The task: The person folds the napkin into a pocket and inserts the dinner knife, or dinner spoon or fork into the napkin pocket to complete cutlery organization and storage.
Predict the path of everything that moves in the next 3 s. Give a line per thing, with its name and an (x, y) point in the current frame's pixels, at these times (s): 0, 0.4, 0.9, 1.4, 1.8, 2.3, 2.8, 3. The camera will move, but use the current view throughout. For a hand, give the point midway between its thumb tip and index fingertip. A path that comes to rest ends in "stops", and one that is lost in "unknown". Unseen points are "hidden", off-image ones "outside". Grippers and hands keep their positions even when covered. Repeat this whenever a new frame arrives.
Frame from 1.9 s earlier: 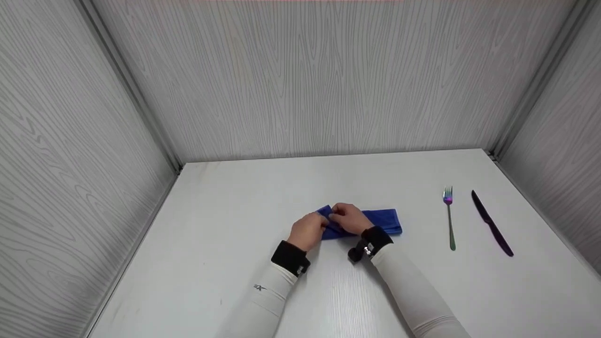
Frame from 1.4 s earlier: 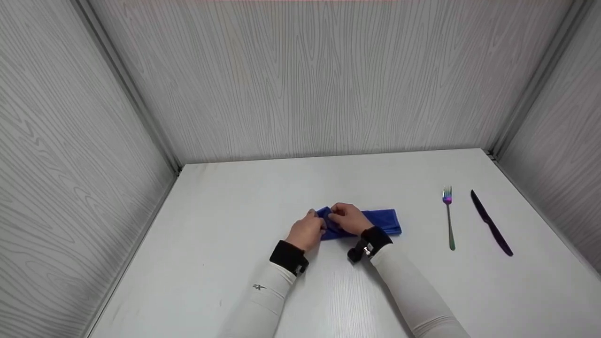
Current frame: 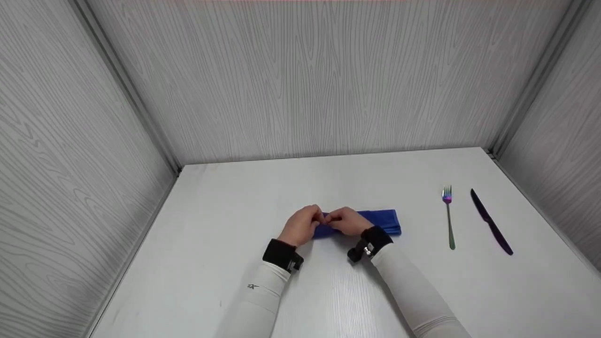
right hand: (323, 222) (322, 222) (324, 225) (327, 227) (325, 222) (322, 228) (327, 234) unknown

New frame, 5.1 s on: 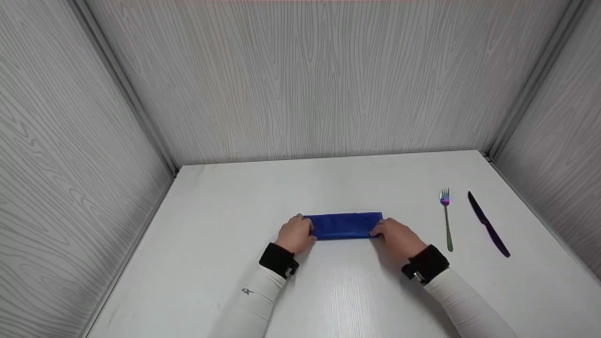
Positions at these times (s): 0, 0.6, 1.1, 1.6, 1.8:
left hand: (309, 230) (304, 228) (305, 226) (305, 219) unknown

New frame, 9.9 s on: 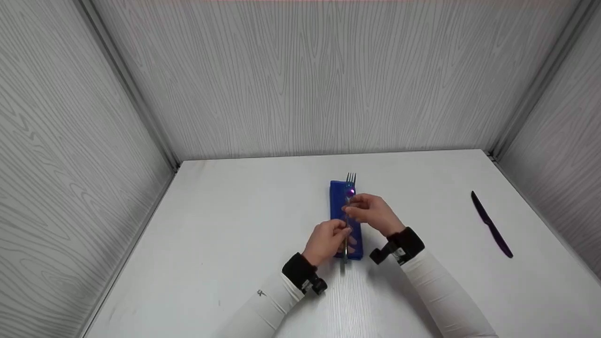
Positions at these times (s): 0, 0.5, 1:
right hand: (344, 201) (354, 191) unknown

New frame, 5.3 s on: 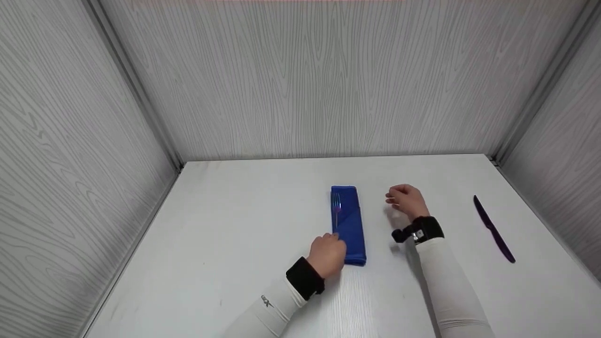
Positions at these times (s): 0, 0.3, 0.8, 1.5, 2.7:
dark purple dinner knife: (493, 229) (493, 229) (494, 229) (480, 228) hidden
right hand: (386, 186) (433, 184) (481, 207) (470, 218) unknown

